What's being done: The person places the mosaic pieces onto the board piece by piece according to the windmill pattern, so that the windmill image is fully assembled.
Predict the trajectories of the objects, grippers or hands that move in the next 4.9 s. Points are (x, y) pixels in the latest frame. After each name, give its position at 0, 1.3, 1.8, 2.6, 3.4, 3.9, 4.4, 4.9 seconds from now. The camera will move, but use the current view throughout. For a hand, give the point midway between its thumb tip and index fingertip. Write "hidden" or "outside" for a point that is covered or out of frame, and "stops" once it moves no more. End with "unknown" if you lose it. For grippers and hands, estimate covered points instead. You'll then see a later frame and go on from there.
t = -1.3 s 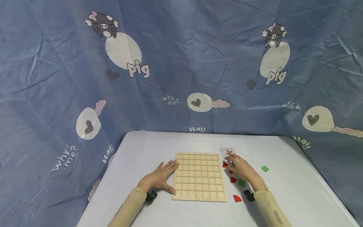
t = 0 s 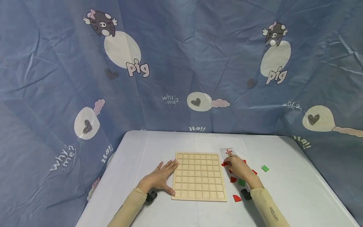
red quarter-circle mosaic piece: (225, 165) (227, 164) (227, 165) (225, 166) (221, 162) (205, 160) (199, 161) (198, 161)
right hand: (221, 165) (222, 164) (222, 165) (221, 166) (217, 163) (201, 160) (194, 161) (194, 161)

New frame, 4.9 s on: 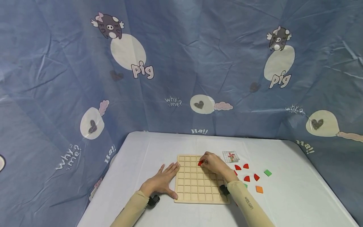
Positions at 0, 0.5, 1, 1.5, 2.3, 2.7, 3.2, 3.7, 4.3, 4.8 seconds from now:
right hand: (196, 164) (196, 165) (195, 165) (195, 164) (220, 162) (233, 164) stops

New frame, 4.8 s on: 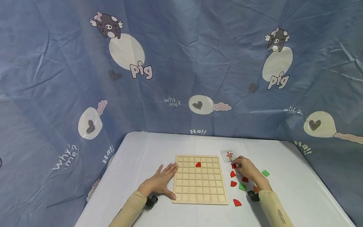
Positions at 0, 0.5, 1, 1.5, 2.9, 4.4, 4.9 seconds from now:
red quarter-circle mosaic piece: (234, 166) (234, 165) (235, 164) (235, 164) (200, 169) stops
right hand: (230, 167) (229, 166) (230, 166) (231, 166) (197, 170) stops

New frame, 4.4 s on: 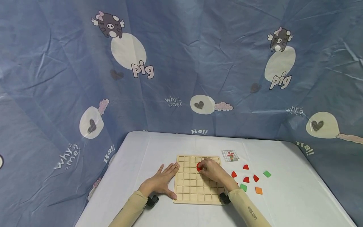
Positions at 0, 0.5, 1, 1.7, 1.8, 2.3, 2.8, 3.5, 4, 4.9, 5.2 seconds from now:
red quarter-circle mosaic piece: (234, 174) (234, 174) (234, 174) (234, 174) (234, 174) (234, 174) (233, 174) (233, 173) (233, 172) (214, 168) (208, 169)
right hand: (195, 170) (195, 170) (197, 167) (225, 167) (227, 168) (230, 174) (229, 174) (228, 174) (228, 173) (209, 168) (204, 170)

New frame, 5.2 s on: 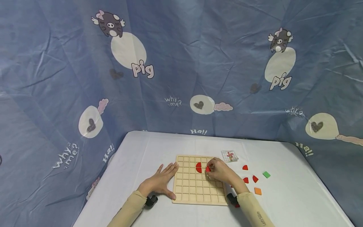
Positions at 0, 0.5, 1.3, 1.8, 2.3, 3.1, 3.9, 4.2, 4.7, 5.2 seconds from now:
right hand: (203, 170) (200, 171) (201, 171) (201, 172) (203, 169) (236, 174) (228, 184) (229, 182) (231, 178) (228, 178)

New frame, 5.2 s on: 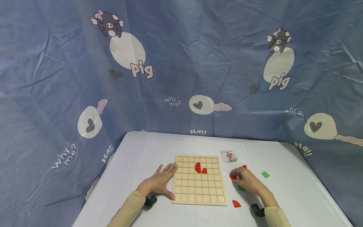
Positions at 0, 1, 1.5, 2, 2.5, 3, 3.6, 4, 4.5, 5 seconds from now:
red quarter-circle mosaic piece: (233, 178) (230, 173) (218, 168) (211, 169) stops
right hand: (227, 178) (225, 174) (213, 170) (206, 170) (204, 171) (204, 171) (213, 167) (229, 164) (240, 167) (241, 169)

